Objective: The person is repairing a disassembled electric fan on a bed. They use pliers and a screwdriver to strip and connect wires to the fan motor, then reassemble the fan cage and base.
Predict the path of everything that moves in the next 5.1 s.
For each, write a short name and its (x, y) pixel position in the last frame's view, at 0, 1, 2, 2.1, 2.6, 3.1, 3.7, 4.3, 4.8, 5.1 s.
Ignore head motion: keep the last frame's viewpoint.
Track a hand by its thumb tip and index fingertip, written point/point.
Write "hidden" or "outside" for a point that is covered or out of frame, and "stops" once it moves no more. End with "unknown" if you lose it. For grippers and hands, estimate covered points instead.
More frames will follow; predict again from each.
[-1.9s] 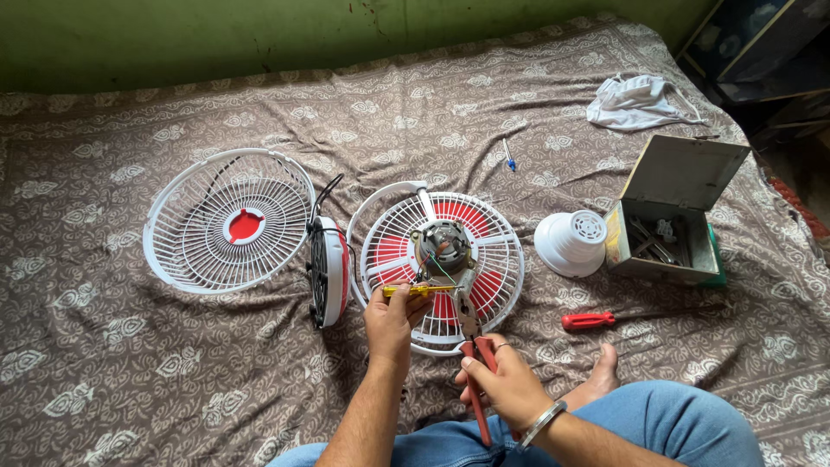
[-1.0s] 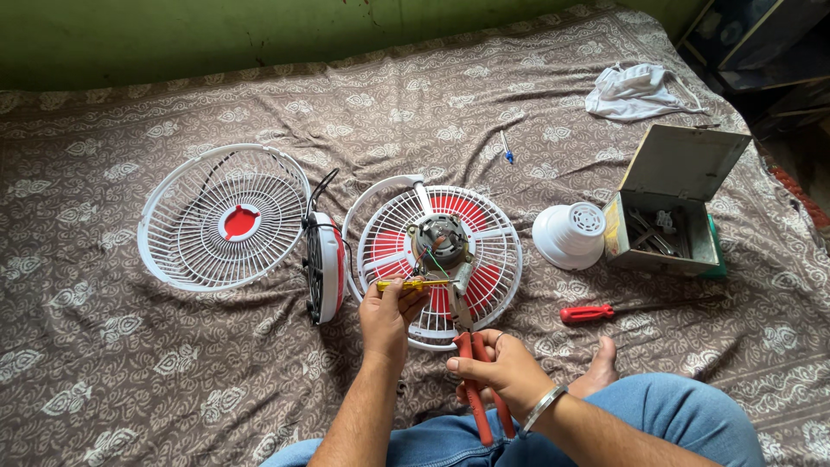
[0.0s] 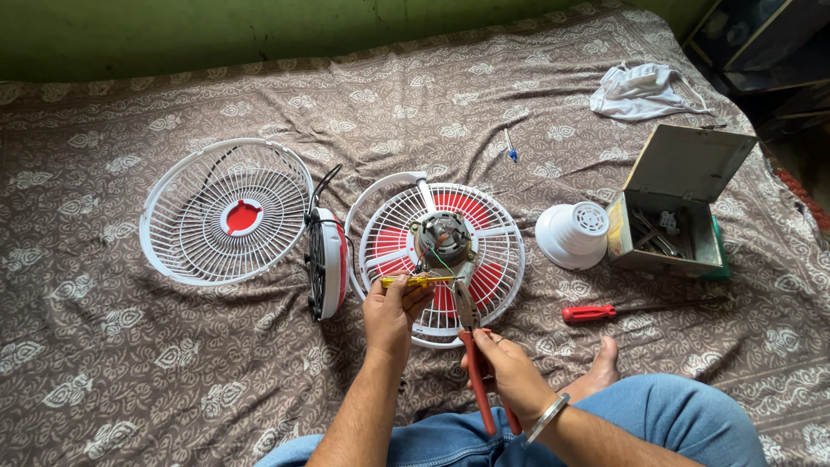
right hand: (481, 332)/(463, 346) (472, 354)/(460, 347) (471, 343)/(456, 342) (471, 341)/(455, 340) (473, 332)/(461, 342) (467, 346)/(461, 340) (472, 338)/(456, 341) (473, 335)/(458, 339) (478, 338)/(462, 335) (459, 347)/(458, 345)

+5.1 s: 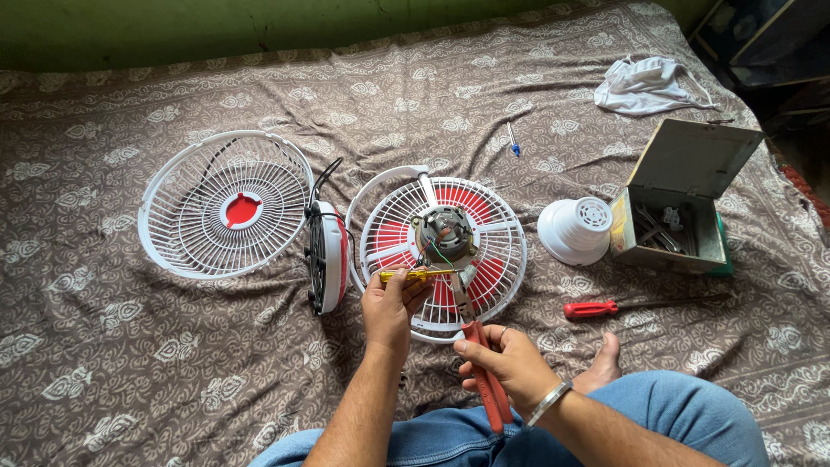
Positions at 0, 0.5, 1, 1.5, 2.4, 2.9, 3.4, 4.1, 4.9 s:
right hand: (460, 344)/(459, 342) (459, 355)/(468, 347) (465, 351)/(457, 343) (466, 345)/(464, 340) (488, 323)/(468, 338) (478, 336)/(484, 346) (466, 341)/(467, 333) (472, 358)/(464, 327) (466, 360)/(463, 337)

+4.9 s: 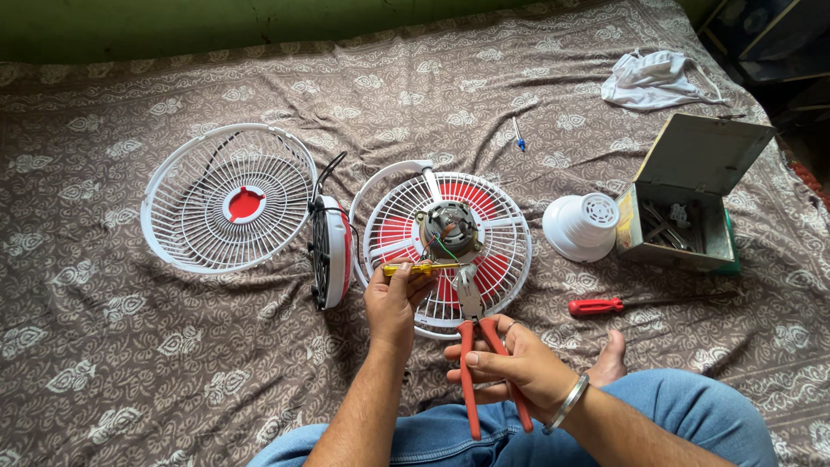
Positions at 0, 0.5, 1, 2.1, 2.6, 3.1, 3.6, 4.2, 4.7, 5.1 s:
right hand: (471, 356)/(468, 333) (474, 351)/(467, 327) (494, 316)/(462, 338) (469, 335)/(471, 336) (477, 348)/(471, 327) (503, 316)/(470, 328) (482, 333)/(473, 330) (472, 349)/(472, 325) (478, 348)/(471, 344) (490, 333)/(475, 343)

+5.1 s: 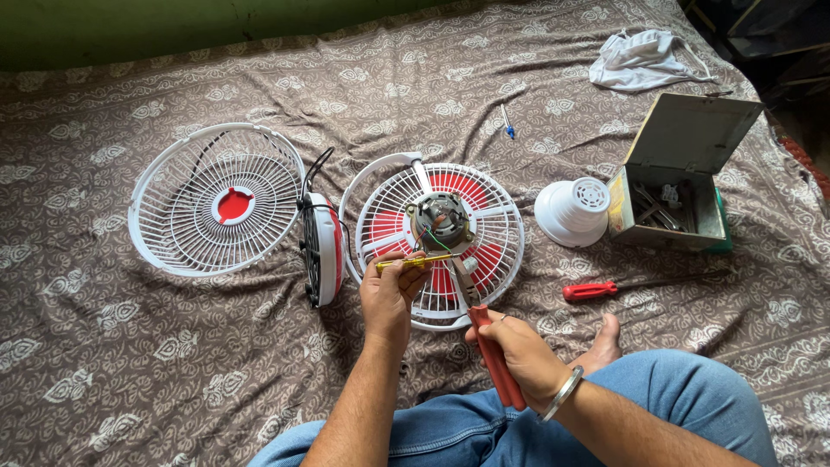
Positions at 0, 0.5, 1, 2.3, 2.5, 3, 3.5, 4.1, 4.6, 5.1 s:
yellow screwdriver: (414, 261) (413, 261) (412, 261) (360, 273) (379, 283) (398, 270) (402, 270) (411, 263) stops
red-handled pliers: (484, 327) (485, 330) (488, 327) (490, 307) (489, 306) (490, 309) (458, 334) (469, 323) (476, 319) (468, 339)
white cylindrical capacitor: (469, 265) (465, 265) (465, 266) (449, 286) stops
left hand: (396, 262)/(400, 254) (395, 261)/(399, 253) (394, 262)/(399, 253) (344, 269)/(344, 261) (366, 280)/(367, 277) (381, 272)/(384, 263) (385, 268)/(390, 260) (395, 263)/(399, 256) stops
right hand: (482, 325)/(468, 335) (462, 339)/(469, 327) (470, 338)/(480, 316) (476, 314)/(490, 286) (475, 315)/(490, 286) (477, 322)/(492, 291) (454, 348)/(454, 316) (459, 336)/(467, 301) (469, 330)/(476, 295) (462, 351)/(461, 332)

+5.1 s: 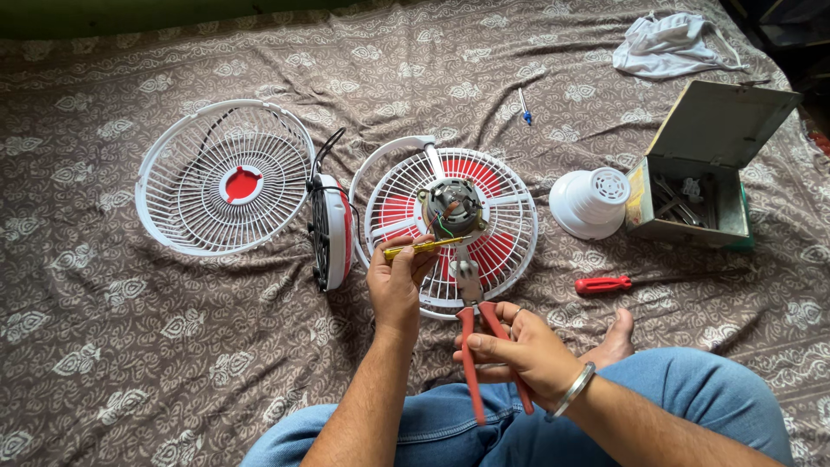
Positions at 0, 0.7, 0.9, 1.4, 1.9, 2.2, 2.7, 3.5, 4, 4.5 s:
red-handled pliers: (481, 327) (481, 317) (483, 317) (496, 311) (493, 315) (492, 315) (499, 312) (507, 315) (520, 311) (497, 312)
left hand: (406, 246)/(411, 239) (408, 248)/(412, 240) (408, 248)/(412, 240) (398, 245)/(400, 236) (404, 247)/(407, 240) (400, 246)/(405, 238) (396, 246)/(401, 238) (409, 249)/(416, 240) (390, 243)/(395, 233) (395, 245)/(400, 235)
right hand: (475, 339)/(474, 319) (472, 325)/(472, 306) (472, 323)/(471, 305) (487, 317)/(482, 301) (483, 320)/(480, 305) (483, 321)/(479, 304) (492, 314)/(484, 298) (498, 316)/(491, 304) (521, 302)/(506, 299) (495, 316)/(478, 301)

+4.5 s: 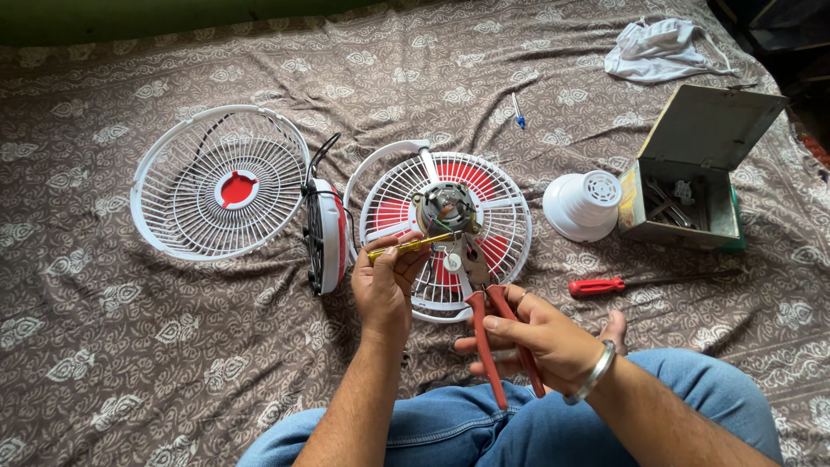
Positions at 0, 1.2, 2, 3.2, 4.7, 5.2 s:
yellow screwdriver: (409, 245) (415, 249) (387, 240) (400, 262) (421, 251) (412, 247)
red-handled pliers: (492, 313) (496, 316) (501, 321) (537, 277) (495, 301) (493, 301)
white cylindrical capacitor: (451, 262) (457, 266) (458, 268) (491, 246) stops
left hand: (390, 248)/(395, 238) (393, 251)/(396, 244) (366, 242)/(372, 236) (387, 255)/(387, 250) (415, 255)/(413, 246) (398, 249)/(399, 240)
right hand: (489, 317)/(472, 302) (490, 320)/(479, 303) (492, 328)/(483, 312) (530, 269)/(525, 265) (490, 294)/(481, 297) (485, 298)/(477, 297)

